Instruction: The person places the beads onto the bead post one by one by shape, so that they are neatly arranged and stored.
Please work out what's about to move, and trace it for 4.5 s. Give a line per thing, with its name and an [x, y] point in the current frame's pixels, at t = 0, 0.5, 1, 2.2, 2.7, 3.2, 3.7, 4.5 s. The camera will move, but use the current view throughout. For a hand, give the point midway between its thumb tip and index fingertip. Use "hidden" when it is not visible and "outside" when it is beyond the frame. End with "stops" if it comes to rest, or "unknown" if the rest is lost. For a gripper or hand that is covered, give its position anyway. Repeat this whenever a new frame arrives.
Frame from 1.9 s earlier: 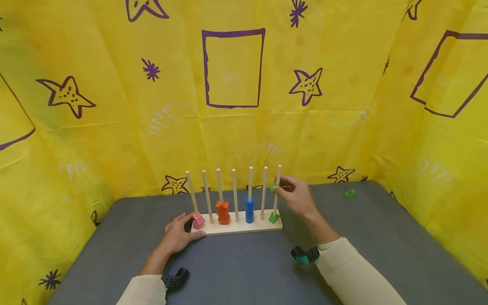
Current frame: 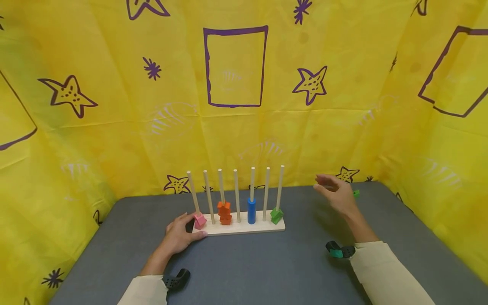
green triangular bead: [356, 193] [356, 193] [356, 193] [348, 198] [349, 186] [344, 174] [328, 164] [299, 155]
right hand: [315, 182] [350, 175] [356, 183] [347, 197] [350, 186] [342, 168] [329, 159] [298, 157]

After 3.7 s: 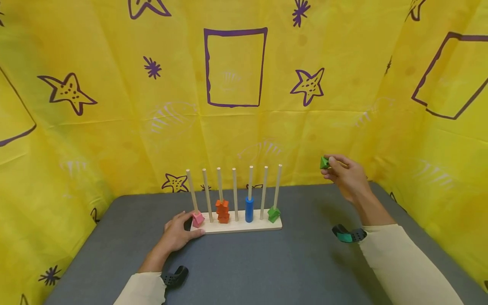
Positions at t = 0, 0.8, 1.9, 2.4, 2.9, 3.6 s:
green triangular bead: [325, 163] [297, 154] [277, 174] [274, 191] [273, 204] [274, 206]
right hand: [325, 159] [296, 156] [274, 171] [272, 190] [269, 204] [285, 185]

